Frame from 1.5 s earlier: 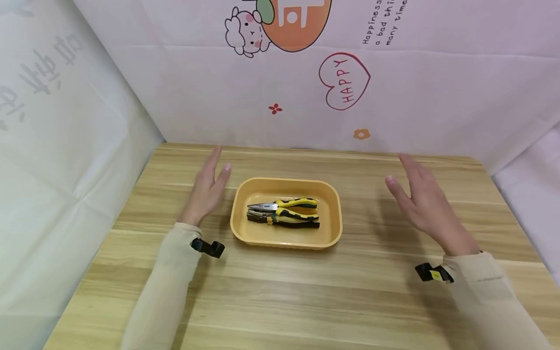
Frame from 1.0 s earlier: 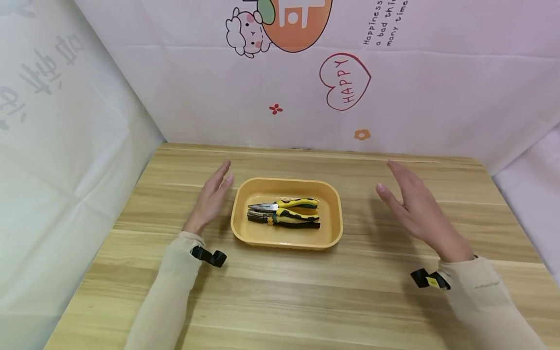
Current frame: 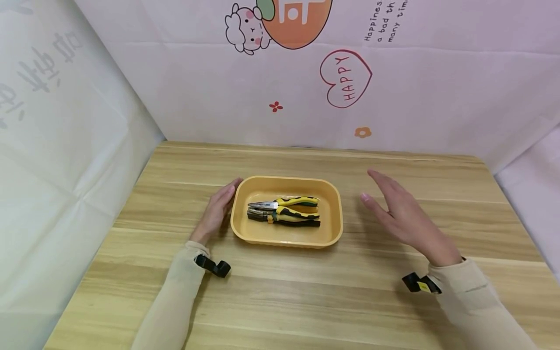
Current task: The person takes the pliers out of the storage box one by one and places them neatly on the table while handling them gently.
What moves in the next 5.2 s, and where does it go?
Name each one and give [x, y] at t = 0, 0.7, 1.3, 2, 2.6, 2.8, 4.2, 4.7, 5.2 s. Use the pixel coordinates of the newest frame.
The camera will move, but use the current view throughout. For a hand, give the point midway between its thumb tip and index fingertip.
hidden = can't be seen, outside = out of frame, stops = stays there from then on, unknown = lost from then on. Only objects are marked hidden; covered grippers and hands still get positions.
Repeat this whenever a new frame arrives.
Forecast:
right hand: [370, 185] [359, 188] [337, 191] [315, 200] [303, 202] [301, 202] [293, 210] stops

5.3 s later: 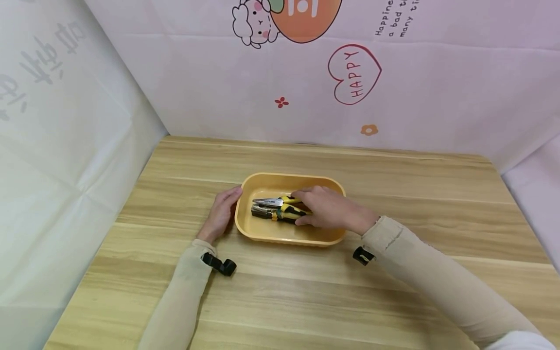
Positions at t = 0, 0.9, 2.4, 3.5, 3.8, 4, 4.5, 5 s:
yellow and black needle-nose pliers: [286, 203] [286, 203] [303, 192] [335, 187] [342, 186] [348, 187] [361, 189] [371, 189]
right hand: [299, 210] [299, 209] [315, 199] [346, 195] [354, 195] [359, 195] [370, 197] [380, 198]

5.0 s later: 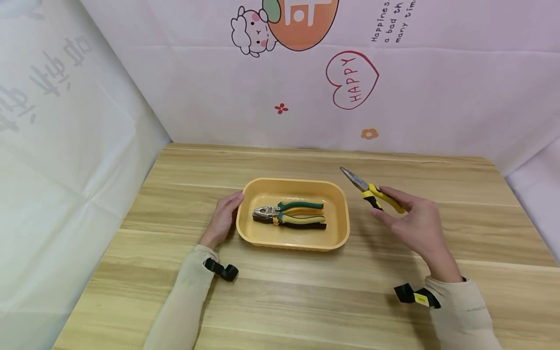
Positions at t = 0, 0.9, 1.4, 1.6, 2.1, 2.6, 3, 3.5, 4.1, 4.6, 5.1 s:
yellow and black needle-nose pliers: [370, 193] [385, 194] [390, 197] [390, 198] [392, 201] [392, 200] [392, 201] [391, 201] [390, 200] [386, 197] [381, 194]
right hand: [380, 201] [394, 202] [399, 205] [398, 206] [398, 208] [397, 208] [397, 209] [396, 209] [393, 210] [388, 212] [386, 209]

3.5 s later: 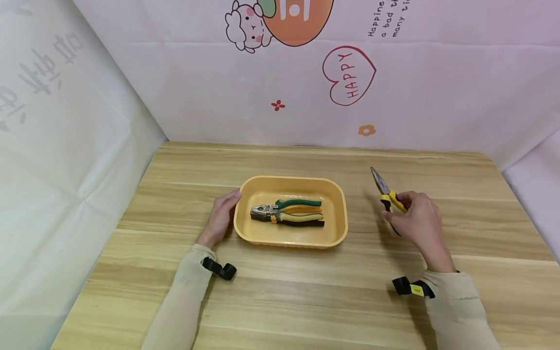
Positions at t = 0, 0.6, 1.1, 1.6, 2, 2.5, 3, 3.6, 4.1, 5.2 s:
yellow and black needle-nose pliers: [388, 197] [388, 197] [384, 194] [379, 191] stops
right hand: [394, 206] [392, 206] [386, 209] [384, 205] [383, 204] [382, 204] [382, 203] [381, 205] [381, 204] [364, 181]

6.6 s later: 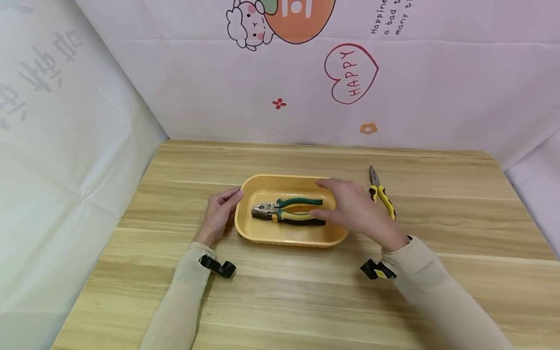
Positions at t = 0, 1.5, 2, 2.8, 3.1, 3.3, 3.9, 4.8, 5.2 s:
green and yellow combination pliers: [283, 209] [283, 209] [283, 209] [283, 209] [283, 209] [283, 209] [285, 206] [288, 197] [295, 196]
right hand: [319, 199] [300, 203] [297, 207] [296, 213] [296, 215] [296, 215] [296, 207] [300, 198] [308, 198]

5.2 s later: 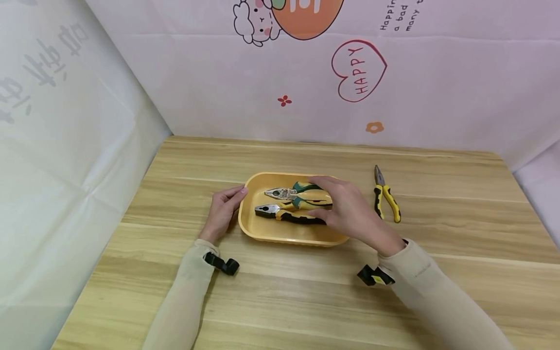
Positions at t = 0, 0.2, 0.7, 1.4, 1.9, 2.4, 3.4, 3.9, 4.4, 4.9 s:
green and yellow combination pliers: [300, 194] [305, 194] [321, 193] [349, 189] [364, 187] [378, 181] [408, 179] [411, 183] [415, 186] [414, 191]
right hand: [313, 197] [318, 197] [333, 197] [359, 196] [373, 192] [388, 188] [415, 187] [416, 192] [422, 195] [417, 200]

